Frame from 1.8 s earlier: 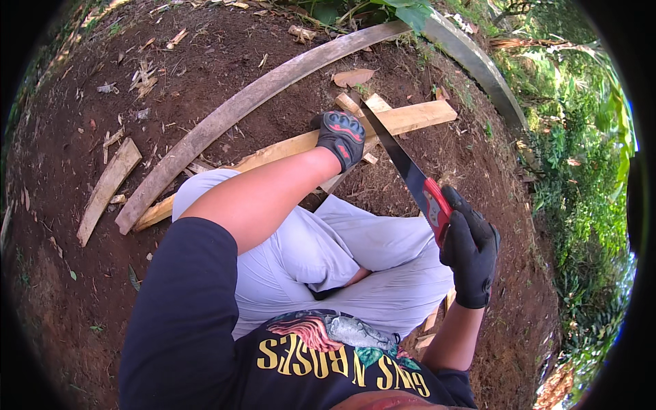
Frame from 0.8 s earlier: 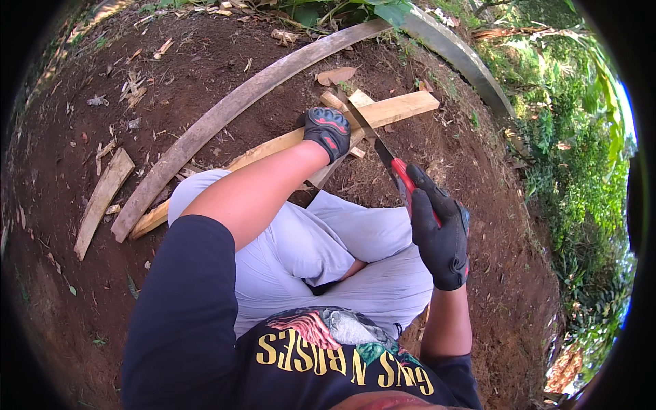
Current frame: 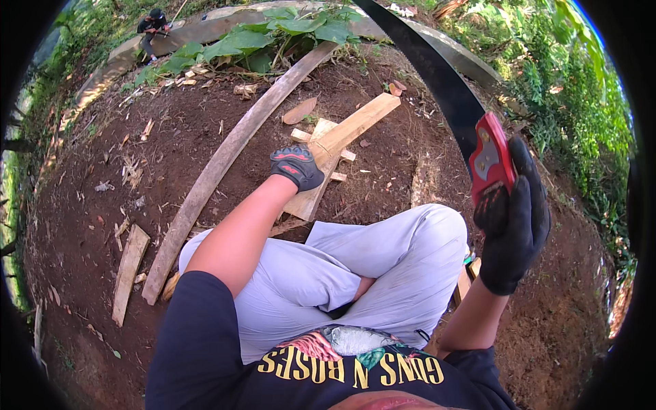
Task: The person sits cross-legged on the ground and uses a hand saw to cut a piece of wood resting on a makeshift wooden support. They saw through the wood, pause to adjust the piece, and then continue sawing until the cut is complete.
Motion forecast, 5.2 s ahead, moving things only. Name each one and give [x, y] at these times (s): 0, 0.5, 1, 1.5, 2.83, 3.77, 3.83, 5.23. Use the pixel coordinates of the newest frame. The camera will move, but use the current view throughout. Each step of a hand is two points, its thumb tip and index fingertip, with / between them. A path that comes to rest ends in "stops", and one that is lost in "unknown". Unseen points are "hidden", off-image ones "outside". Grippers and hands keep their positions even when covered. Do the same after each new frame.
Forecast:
hand saw with red handle and blue blade: [461, 111] [433, 119] [441, 113] [441, 85] [351, 145] [370, 166] [378, 173] [399, 212]
long light wooden plank: [320, 154] [301, 165] [314, 148] [315, 143] [272, 183] [267, 179] [268, 179] [289, 156]
left hand: [317, 171]/[302, 158] [311, 188]/[285, 162] [311, 168]/[294, 157] [320, 157]/[306, 144] [329, 149]/[314, 143] [325, 148]/[310, 140] [325, 148]/[309, 139] [266, 197]/[248, 179]
right hand: [526, 181]/[516, 145] [455, 120]/[452, 112] [464, 116]/[460, 106] [450, 109]/[456, 92] [391, 188]/[386, 169] [408, 203]/[402, 180] [421, 220]/[414, 196] [407, 236]/[402, 212]

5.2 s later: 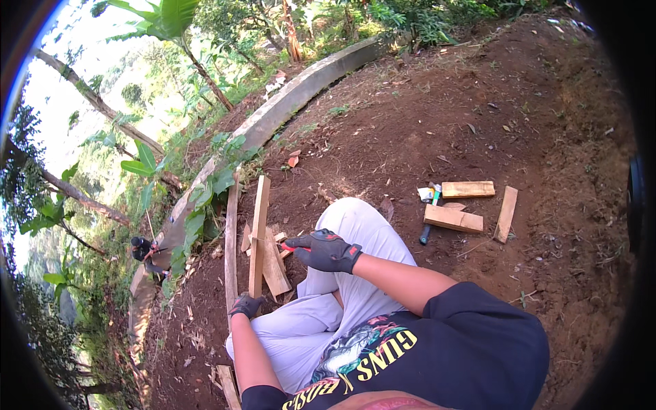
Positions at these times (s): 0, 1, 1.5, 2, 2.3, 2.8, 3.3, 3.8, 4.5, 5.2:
hand saw with red handle and blue blade: [281, 246] [279, 237] [264, 242] [266, 244] [252, 254] [289, 200] [393, 175] [400, 176] [396, 179] [395, 178]
long light wooden plank: [256, 266] [263, 287] [248, 295] [260, 293] [252, 302] [260, 261] [262, 258] [260, 259] [258, 258] [256, 275]
left hand: [263, 298]/[250, 297] [254, 358]/[253, 361] [247, 367]/[243, 370] [255, 366]/[251, 367] [235, 360]/[229, 359] [274, 264]/[249, 261] [287, 265]/[251, 258] [276, 275]/[249, 261] [273, 276]/[245, 265] [270, 153]/[247, 163]
right hand: [298, 251]/[289, 243] [303, 230]/[295, 224] [285, 244]/[278, 237] [284, 251]/[278, 244] [268, 256]/[262, 247] [332, 217]/[321, 204] [409, 210]/[401, 201] [423, 223]/[416, 213] stops

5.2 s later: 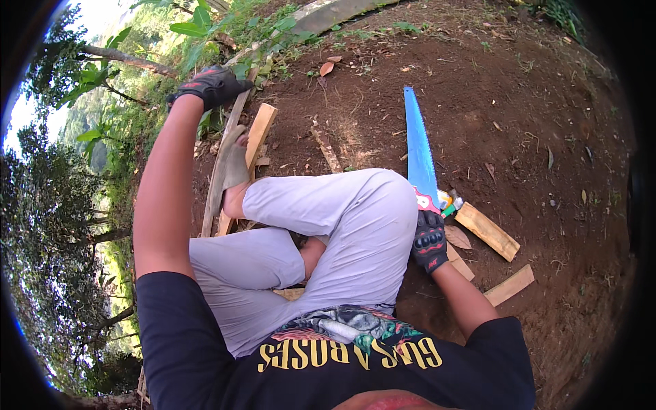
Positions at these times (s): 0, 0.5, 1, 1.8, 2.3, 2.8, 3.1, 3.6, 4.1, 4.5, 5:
long light wooden plank: [249, 154] [249, 154] [249, 154] [249, 154] [249, 154] [242, 177] [242, 171] [252, 157] [251, 155] [243, 162] [222, 191]
left hand: [248, 87]/[225, 92] [168, 135]/[151, 121] [142, 203]/[129, 183] [134, 239]/[122, 212] [186, 184]/[177, 170] [253, 187]/[236, 178] [255, 178]/[239, 171] [267, 162]/[250, 155] [266, 166]/[249, 155] [255, 168]/[241, 158] [146, 181]/[136, 166]
right hand: [411, 231]/[411, 215] [408, 232]/[414, 207] [411, 230]/[415, 207] [417, 226]/[421, 205] [426, 224]/[421, 209] [423, 225]/[418, 210] [424, 225]/[419, 210] [426, 224]/[422, 210] [422, 226]/[417, 212] [419, 222]/[414, 208] [417, 221]/[413, 206]

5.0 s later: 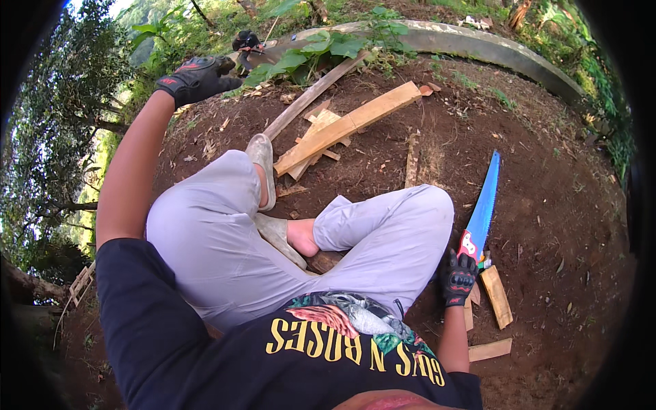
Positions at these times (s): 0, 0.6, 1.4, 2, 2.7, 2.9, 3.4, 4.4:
hand saw with red handle and blue blade: [480, 215] [496, 175] [357, 130] [347, 122] [352, 139] [345, 112] [359, 157] [347, 121]
long light wooden plank: [313, 145] [320, 146] [319, 150] [326, 146] [323, 148] [325, 145] [315, 151] [314, 153]
left hand: [240, 83]/[231, 63] [321, 155]/[318, 127] [317, 169]/[317, 131] [310, 176]/[302, 153] stops
right hand: [450, 264]/[453, 250] [506, 211]/[515, 196] [373, 160]/[379, 142] [346, 147]/[354, 126] [357, 176]/[362, 149] [348, 140]/[353, 121] [365, 196]/[373, 170] [358, 150]/[363, 129]

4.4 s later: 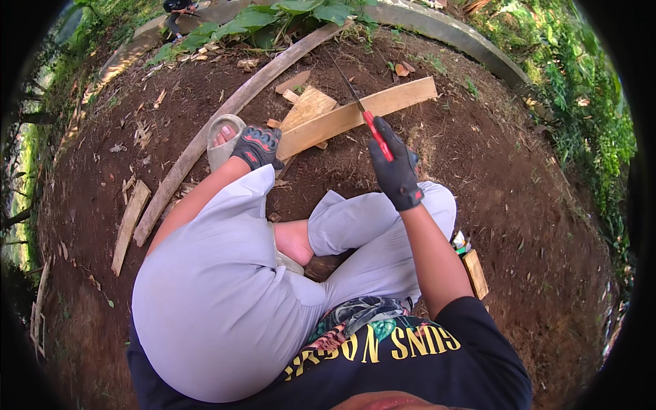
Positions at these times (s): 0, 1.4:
hand saw with red handle and blue blade: [362, 109] [392, 174]
right hand: [375, 146]/[381, 121] [409, 217]/[413, 193]

